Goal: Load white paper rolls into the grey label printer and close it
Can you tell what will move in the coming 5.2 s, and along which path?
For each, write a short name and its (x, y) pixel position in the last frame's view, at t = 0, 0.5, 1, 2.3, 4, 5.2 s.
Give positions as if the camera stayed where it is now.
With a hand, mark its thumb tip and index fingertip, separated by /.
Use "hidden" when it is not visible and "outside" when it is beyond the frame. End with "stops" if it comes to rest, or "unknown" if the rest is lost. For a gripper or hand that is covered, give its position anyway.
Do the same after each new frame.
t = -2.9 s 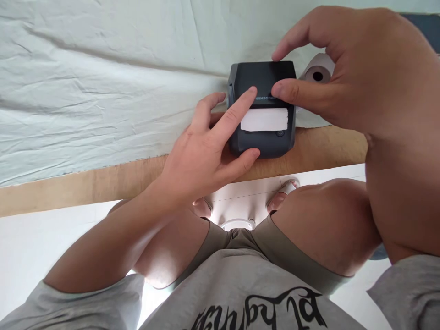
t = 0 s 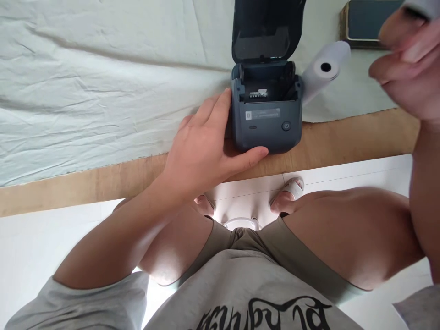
white paper roll with wide core: hidden (367, 62) hidden (418, 41) stops
white paper roll with narrow core: (320, 75) (320, 75) (320, 75) (319, 82) (320, 37) (279, 62)
left hand: (260, 149)/(241, 98) (249, 153)/(241, 78) (247, 155)/(257, 104) (251, 163)/(261, 111) (247, 164)/(259, 107) (250, 165)/(260, 100)

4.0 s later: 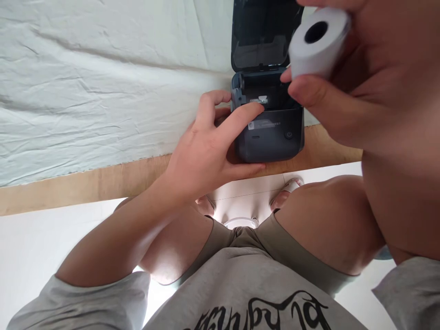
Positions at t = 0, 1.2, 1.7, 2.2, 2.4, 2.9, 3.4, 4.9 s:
white paper roll with narrow core: (318, 44) (278, 66) (270, 101) (270, 106) (270, 110) (271, 124) (272, 121) (272, 121)
left hand: (247, 165)/(259, 110) (250, 166)/(260, 103) (247, 167)/(264, 96) (248, 165)/(268, 115) (248, 164)/(263, 124) (245, 164)/(258, 131) (249, 167)/(260, 105) (252, 162)/(231, 92)
right hand: (293, 69)/(281, 14) (280, 82)/(269, 67) (274, 98)/(266, 102) (294, 75)/(274, 108) (291, 70)/(282, 37) (303, 56)/(288, 12) (273, 92)/(261, 65) (292, 77)/(294, 73)

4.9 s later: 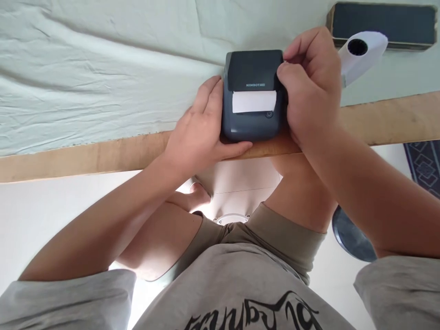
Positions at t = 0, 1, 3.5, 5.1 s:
left hand: (240, 146)/(224, 79) (243, 143)/(235, 77) (246, 134)/(235, 83) (248, 136)/(238, 85)
right hand: (277, 66)/(279, 63) (273, 64)/(285, 55) unknown

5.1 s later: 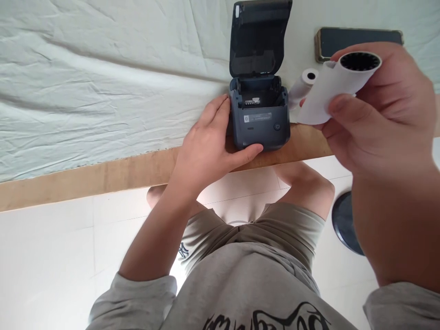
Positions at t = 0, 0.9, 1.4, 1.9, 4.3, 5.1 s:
white paper roll with wide core: hidden (332, 101) (326, 110) (320, 107) (264, 108) (267, 112)
left hand: (257, 147)/(242, 101) (258, 146)/(244, 103) (257, 146)/(237, 99) (259, 147)/(241, 100) (254, 145)/(260, 117) (249, 147)/(254, 97)

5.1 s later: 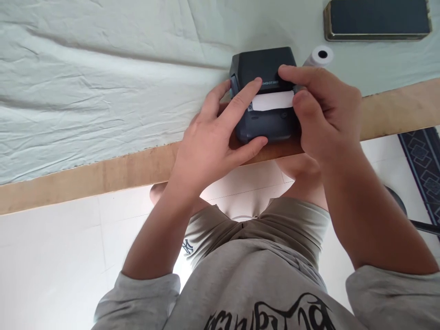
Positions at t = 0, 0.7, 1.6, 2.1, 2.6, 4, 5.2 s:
white paper roll with wide core: (272, 100) (272, 100) (272, 100) (268, 104) (269, 97) outside (364, 38)
white paper roll with narrow core: (318, 59) (318, 59) (318, 59) (318, 59) (318, 59) (318, 59) (315, 76)
left hand: (253, 140)/(256, 83) (255, 144)/(247, 72) (256, 150)/(247, 98) (262, 147)/(248, 106) (254, 118)/(245, 103) (254, 120)/(243, 99) (250, 121)/(241, 97)
right hand: (293, 93)/(273, 76) (298, 93)/(284, 71) (305, 77)/(283, 102) (280, 88)/(278, 106) (283, 97)/(293, 84) (383, 22)/(364, 2) (302, 101)/(310, 52)

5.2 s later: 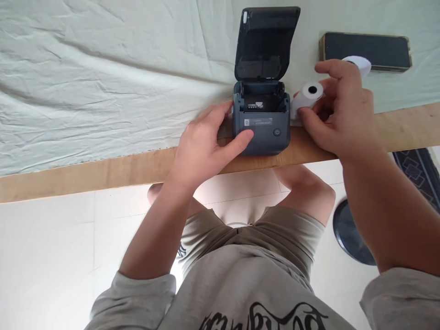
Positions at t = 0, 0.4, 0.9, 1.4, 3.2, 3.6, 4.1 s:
white paper roll with narrow core: (307, 98) (311, 105) (313, 107) (312, 106) hidden (253, 76) (257, 97)
left hand: (248, 132)/(242, 110) (244, 132)/(239, 109) (244, 132)/(238, 107) (247, 133)/(234, 102) (270, 149)/(249, 74) (245, 161)/(244, 97) (240, 160)/(255, 122)
right hand: (297, 117)/(306, 75) (295, 116)/(299, 95) (305, 114)/(300, 97) (292, 118)/(296, 99) unknown

